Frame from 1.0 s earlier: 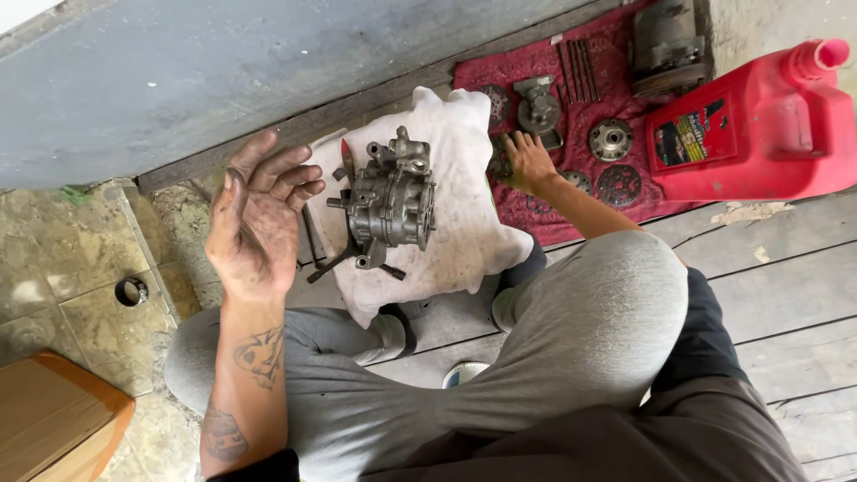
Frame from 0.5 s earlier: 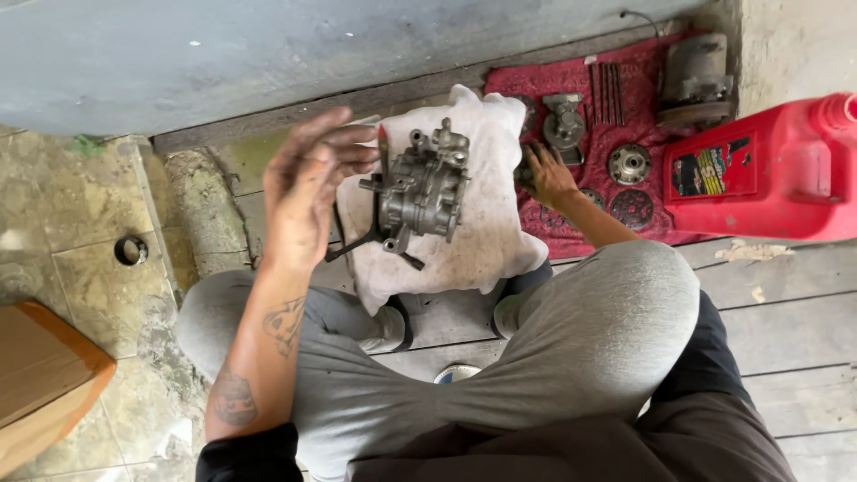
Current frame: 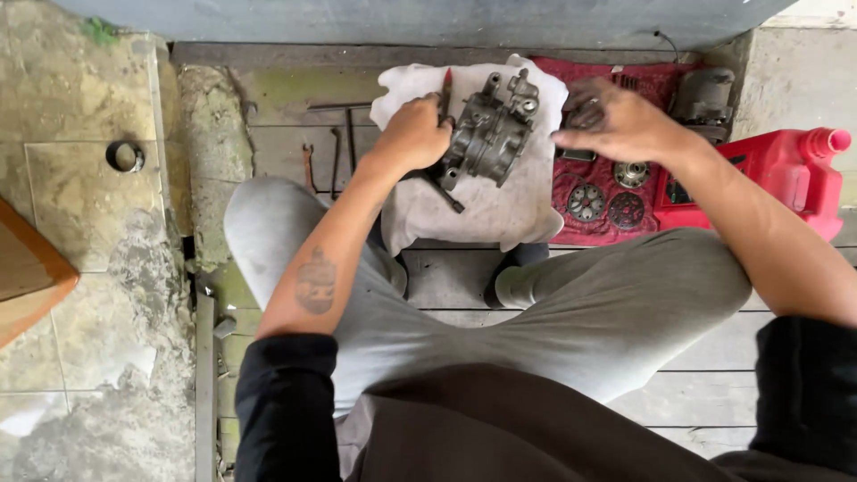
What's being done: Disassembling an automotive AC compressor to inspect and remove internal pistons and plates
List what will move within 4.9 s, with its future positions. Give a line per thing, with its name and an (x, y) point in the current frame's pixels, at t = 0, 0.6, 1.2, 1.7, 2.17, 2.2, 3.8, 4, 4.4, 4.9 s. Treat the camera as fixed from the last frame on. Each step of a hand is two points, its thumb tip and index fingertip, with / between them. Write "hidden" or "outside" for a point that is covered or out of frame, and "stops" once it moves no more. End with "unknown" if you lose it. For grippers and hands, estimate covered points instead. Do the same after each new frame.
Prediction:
grey metal AC compressor body: (490, 134) (480, 136) (497, 142) (496, 157) (496, 149) (496, 147) (523, 128) (539, 127) (527, 118) (531, 127)
T-handle socket wrench: (351, 141) (351, 141) (351, 141) (351, 141) (351, 141) (351, 141) (351, 141) (351, 141) (351, 141) (350, 164)
left hand: (442, 125)/(434, 115) (459, 104)/(440, 147) (484, 188)/(473, 116) (491, 156)/(466, 119) (496, 146)/(488, 134) (496, 145)/(487, 133) (336, 30)/(352, 49) (313, 33)/(325, 49) (337, 128)/(341, 126) (362, 206)/(348, 206)
right hand: (555, 141)/(580, 86) (482, 182)/(520, 83) (502, 196)/(528, 74) (504, 185)/(513, 94) (503, 177)/(517, 99) (499, 184)/(519, 103) (540, 127)/(522, 122) (554, 119)/(537, 120) (545, 117)/(531, 114) (537, 115)/(539, 117)

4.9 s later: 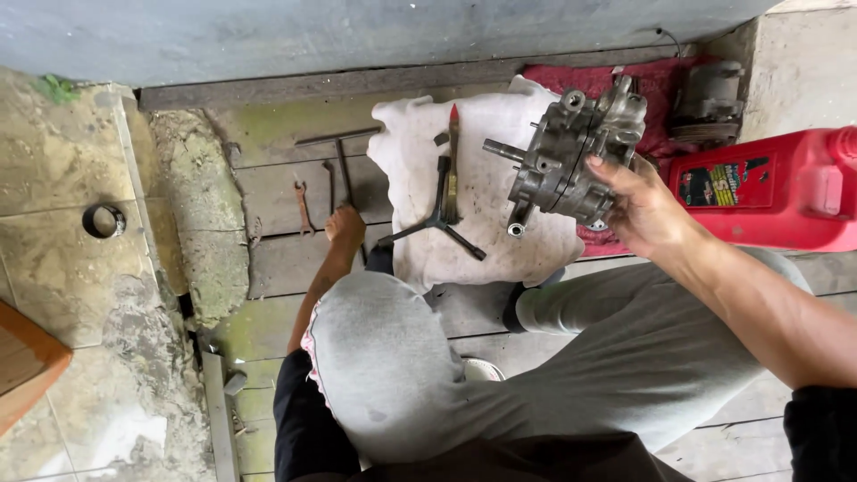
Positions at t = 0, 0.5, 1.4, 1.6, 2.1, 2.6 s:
grey metal AC compressor body: (576, 158) (583, 140) (651, 125) (689, 134) (732, 151) (694, 159)
T-handle socket wrench: (344, 171) (325, 145) (544, 122) (544, 139) (550, 130) (557, 169)
left hand: (359, 214)/(342, 213) (333, 185)/(321, 189) (449, 202)/(448, 186) (450, 210)/(450, 197) stops
right hand: (593, 154)/(585, 146) (611, 134)/(593, 130) (682, 150)/(697, 73) (707, 146)/(758, 70) (704, 182)/(815, 94) (669, 179)/(780, 105)

